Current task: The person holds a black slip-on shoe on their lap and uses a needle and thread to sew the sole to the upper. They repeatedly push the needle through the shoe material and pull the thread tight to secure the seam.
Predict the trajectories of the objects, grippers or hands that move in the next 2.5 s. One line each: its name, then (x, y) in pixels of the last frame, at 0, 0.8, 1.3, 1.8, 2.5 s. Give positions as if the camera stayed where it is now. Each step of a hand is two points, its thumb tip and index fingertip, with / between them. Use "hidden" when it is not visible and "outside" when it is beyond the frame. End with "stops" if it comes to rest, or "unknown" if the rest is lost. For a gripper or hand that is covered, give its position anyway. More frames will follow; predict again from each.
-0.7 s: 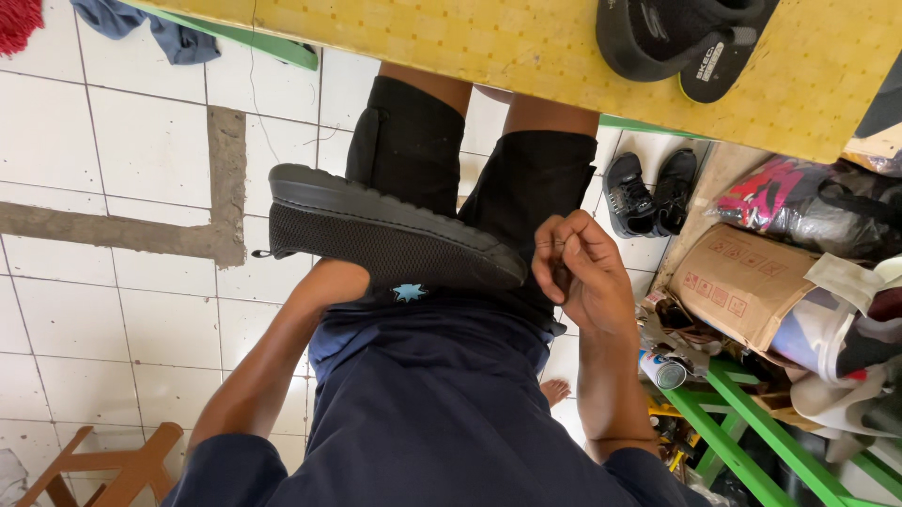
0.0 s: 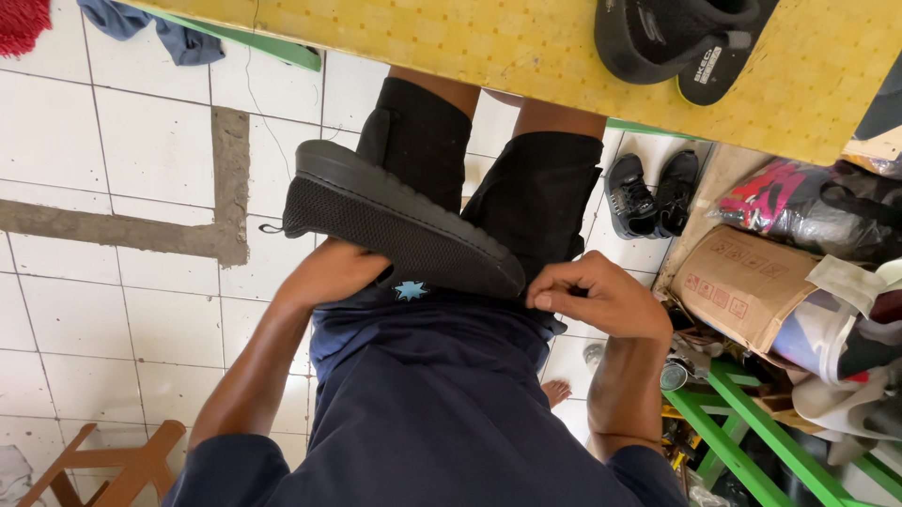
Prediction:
black slip-on shoe: (395, 225) (392, 196) (387, 195) (383, 194) (388, 203)
thin sewing thread: (527, 296) (551, 277) (571, 281) (571, 280) hidden
left hand: (397, 264)/(393, 257) (499, 281)/(513, 255) (502, 272)/(510, 248) (490, 272)/(506, 253) (486, 263)/(501, 230)
right hand: (536, 299)/(530, 305) (569, 285)/(557, 285) (600, 289)/(598, 294) (603, 291)/(599, 296) (589, 261)/(583, 241)

